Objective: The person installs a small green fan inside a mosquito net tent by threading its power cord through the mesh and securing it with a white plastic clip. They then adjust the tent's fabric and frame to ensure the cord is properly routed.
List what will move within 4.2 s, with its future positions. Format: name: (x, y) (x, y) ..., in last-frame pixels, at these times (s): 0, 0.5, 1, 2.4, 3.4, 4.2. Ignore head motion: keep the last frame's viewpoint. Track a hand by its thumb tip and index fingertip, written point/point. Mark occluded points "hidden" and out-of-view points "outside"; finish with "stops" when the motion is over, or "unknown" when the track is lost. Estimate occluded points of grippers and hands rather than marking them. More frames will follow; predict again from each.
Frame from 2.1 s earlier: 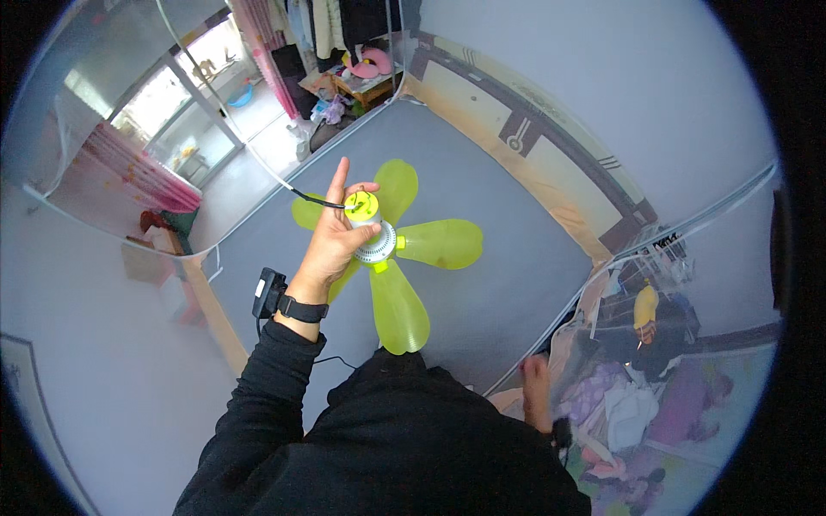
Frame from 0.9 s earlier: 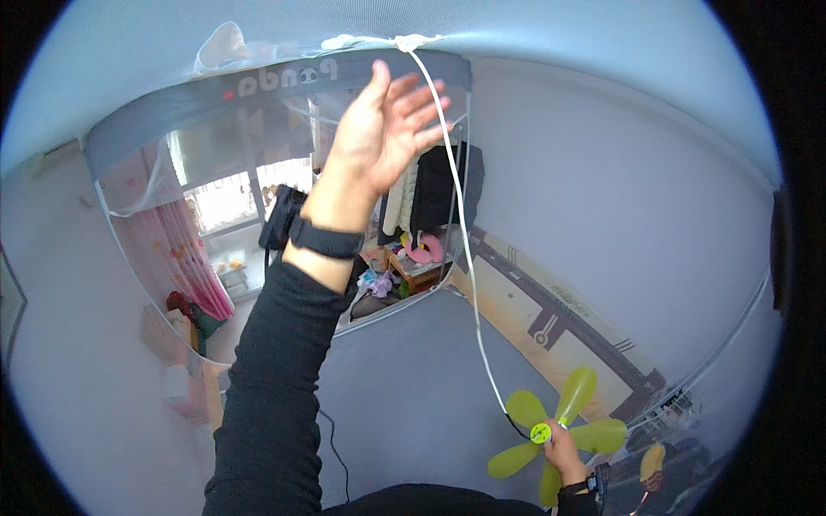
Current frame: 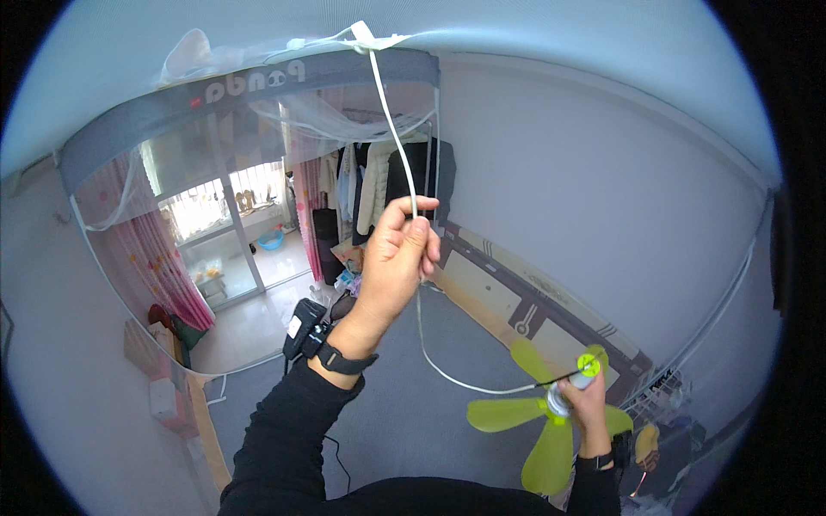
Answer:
small green five-blade fan: (563, 399) (465, 249) (437, 200) (422, 177) (511, 315) (532, 338)
white power cord with plug: (417, 245) (395, 205) (347, 249) (414, 126) (403, 84) (377, 127)
left hand: (425, 217)/(438, 209) (385, 213)/(381, 211) (347, 120)/(344, 106) (381, 55)/(389, 78) outside (344, 18)/(367, 16)
right hand: (564, 386)/(580, 361) (441, 215)/(448, 177) (411, 156)/(419, 131) (392, 192)/(402, 154) (488, 318)/(491, 303) (515, 328)/(522, 315)

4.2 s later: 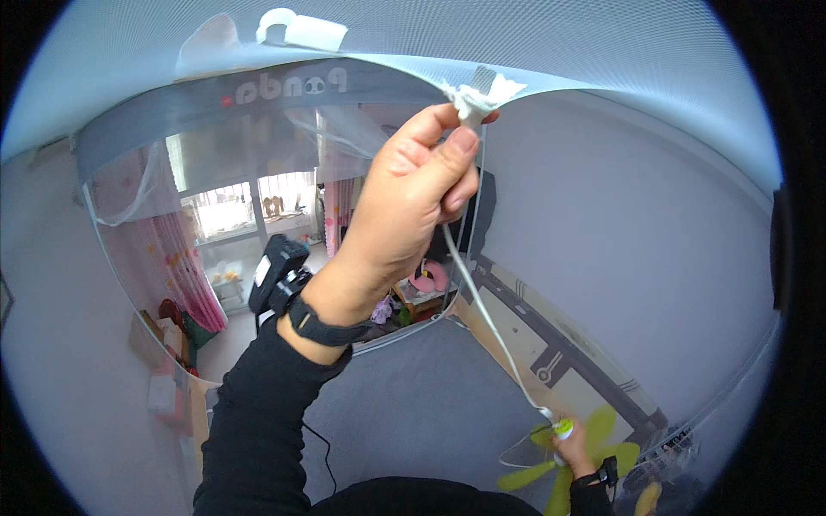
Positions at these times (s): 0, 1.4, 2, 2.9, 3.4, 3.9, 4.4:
small green five-blade fan: (565, 446) (517, 238) (522, 236) (494, 221) (478, 212) (474, 356) (409, 404)
white power cord with plug: (467, 277) (410, 217) (419, 244) (438, 327) (382, 346) (350, 372) (358, 298)
white plastic hook clip: (307, 31) (307, 31) (307, 31) (307, 31) (307, 31) (307, 31) outside
left hand: (465, 124)/(494, 114) (447, 89)/(447, 148) (442, 132)/(413, 163) (456, 118)/(417, 154) (367, 92)/(341, 140) (457, 159)/(459, 186) (325, 74)/(352, 12)
right hand: (551, 435)/(561, 423) (514, 195)/(512, 58) (493, 195)/(491, 102) unknown

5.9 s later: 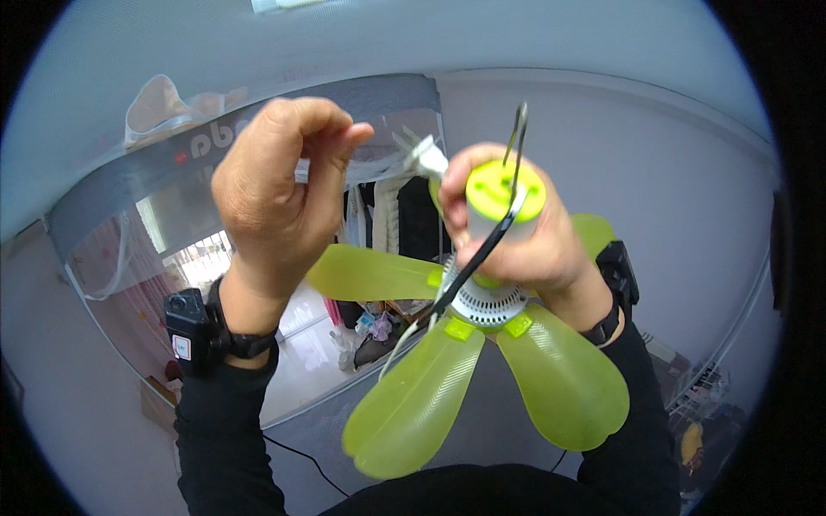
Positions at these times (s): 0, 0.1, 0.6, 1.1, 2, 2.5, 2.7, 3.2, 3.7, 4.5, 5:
small green five-blade fan: (487, 292) (464, 268) (427, 265) (454, 251) (522, 154) (496, 170) (497, 186) (505, 154) (514, 107) (582, 264) (559, 450)
white power cord with plug: (408, 335) (377, 323) (384, 288) (392, 279) (452, 204) (445, 224) (448, 245) (445, 205) (431, 176) (511, 378) (554, 413)
white plastic hook clip: hidden (283, 20) (283, 20) (283, 20) (283, 20) (369, 10) (370, 26) outside outside hidden hidden
left hand: (360, 125)/(345, 126) (340, 121)/(318, 116) (243, 46)/(266, 45) outside outside outside/(379, 10) (351, 10)/(376, 23) outside outside unknown
right hand: (457, 261)/(447, 179) (436, 260)/(433, 194) (370, 189)/(358, 38) (421, 154)/outside (438, 38)/outside (410, 92)/(395, 22) (416, 117)/(403, 43) (426, 50)/outside outside (562, 267)/(567, 236) (561, 435)/(569, 430)

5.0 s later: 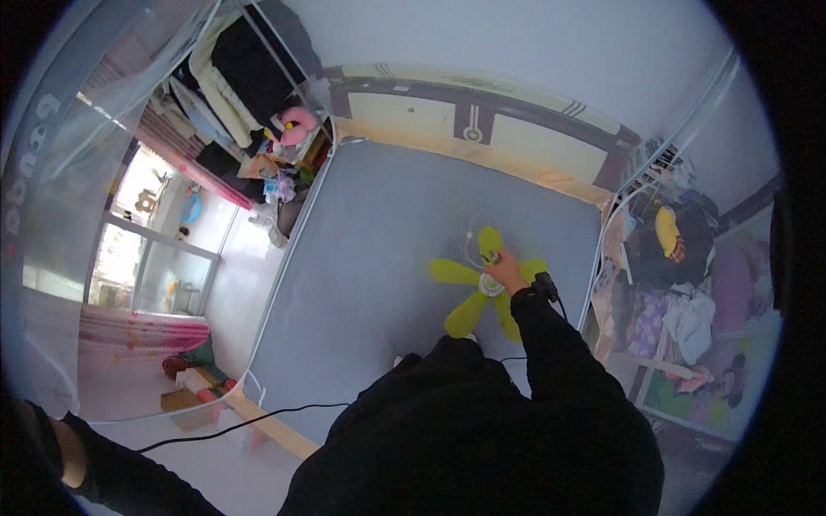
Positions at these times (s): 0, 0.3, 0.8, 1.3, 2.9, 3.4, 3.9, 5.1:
small green five-blade fan: (490, 283) (510, 279) (495, 272) stops
right hand: (486, 267)/(495, 257) (511, 259)/(519, 254) (296, 131)/(283, 110) unknown

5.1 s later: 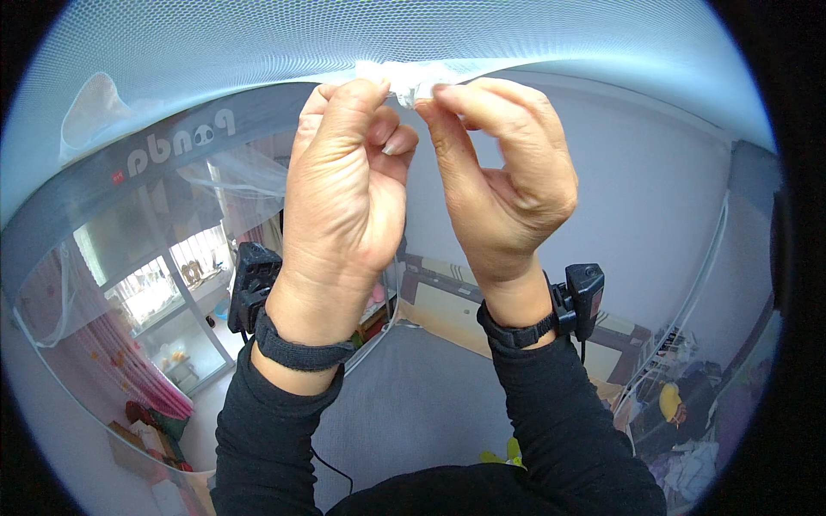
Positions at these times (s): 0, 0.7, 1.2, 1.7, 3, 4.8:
white plastic hook clip: (403, 80) (402, 85) (466, 133) (537, 369) outside (472, 506)
left hand: (372, 82)/(358, 85) (332, 67)/(353, 67) (378, 141)/(397, 135) (379, 402)/(377, 407) (499, 491)/(496, 493) (483, 507)/(480, 510)
right hand: (432, 115)/(445, 93) (407, 111)/(421, 74) (500, 160)/(484, 130) (550, 370)/(538, 365) outside (519, 499)/(514, 496)

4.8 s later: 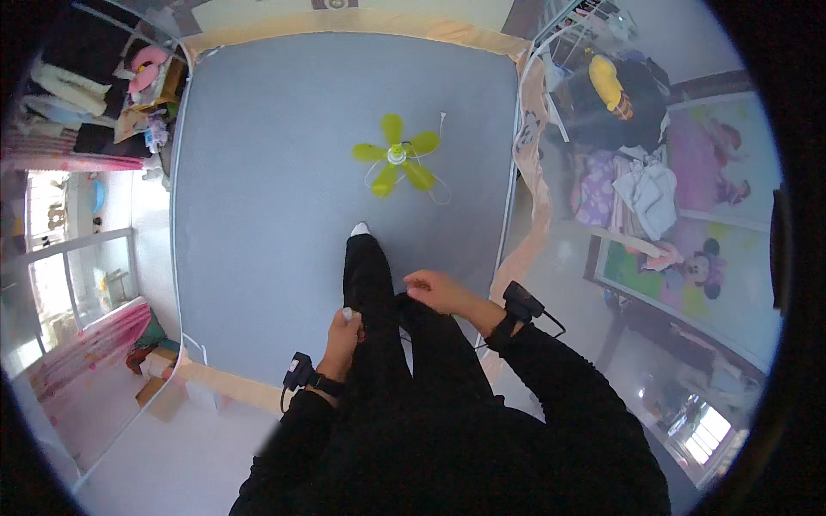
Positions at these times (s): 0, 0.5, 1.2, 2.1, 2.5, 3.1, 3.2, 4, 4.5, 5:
small green five-blade fan: (396, 155) (396, 155) (394, 160) (222, 144) (64, 217) (108, 502) (101, 510) (18, 256) (20, 315) hidden
white power cord with plug: (439, 196) (439, 196) (379, 194) (349, 198) (255, 316) (207, 427) (211, 453) (93, 331) (62, 371) (233, 415)
white plastic hook clip: (347, 315) (347, 302) (362, 310) (279, 331) (280, 374) (214, 376) (222, 412) (104, 504) (71, 430) (218, 489)
left hand: (362, 313)/(363, 313) (352, 305)/(348, 299) (365, 309)/(361, 308) (285, 320)/(281, 301) (285, 369)/(260, 346) (209, 375)/(188, 346) (213, 407)/(213, 375) (89, 487)/(93, 485) (60, 413)/(66, 409) (202, 472)/(207, 463)
right hand: (408, 296)/(404, 283) (400, 186)/(407, 175) (399, 167)/(400, 154) (244, 102)/(252, 114) (26, 171)/(52, 199) unknown

